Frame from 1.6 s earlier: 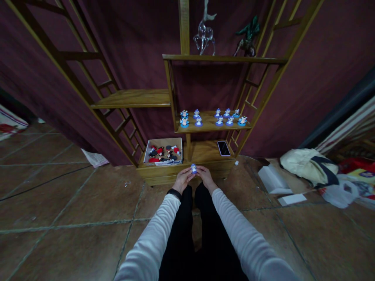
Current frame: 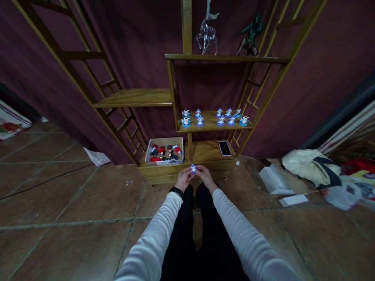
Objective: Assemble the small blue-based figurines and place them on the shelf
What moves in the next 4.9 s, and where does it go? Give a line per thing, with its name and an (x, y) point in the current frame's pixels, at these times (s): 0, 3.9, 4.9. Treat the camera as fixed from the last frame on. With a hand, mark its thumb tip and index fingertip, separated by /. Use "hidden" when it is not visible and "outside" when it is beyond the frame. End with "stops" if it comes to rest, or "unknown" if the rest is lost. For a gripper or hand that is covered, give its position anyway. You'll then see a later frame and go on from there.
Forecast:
left hand: (193, 170)/(192, 168) (172, 166)/(171, 162) (195, 170)/(193, 168)

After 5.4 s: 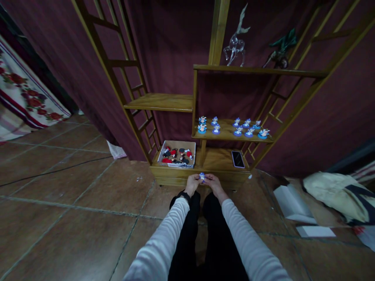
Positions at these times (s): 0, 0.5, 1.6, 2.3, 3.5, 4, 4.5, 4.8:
left hand: (206, 180)/(203, 179) (205, 177)/(204, 177) (204, 176)/(202, 173) stops

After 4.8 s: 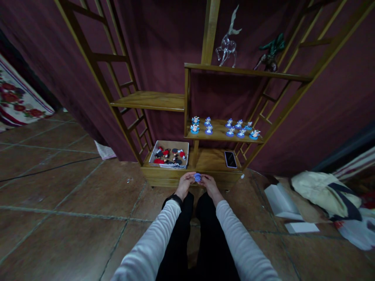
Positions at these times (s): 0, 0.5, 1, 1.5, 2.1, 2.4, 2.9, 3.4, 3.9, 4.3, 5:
left hand: (196, 179)/(196, 174) (200, 180)/(199, 174) (199, 178)/(198, 175) (198, 178)/(198, 174) (198, 178)/(197, 173) (198, 178)/(196, 172) (200, 182)/(198, 174) (198, 182)/(203, 173) (196, 183)/(202, 174) (196, 184)/(203, 175) (199, 181)/(199, 172)

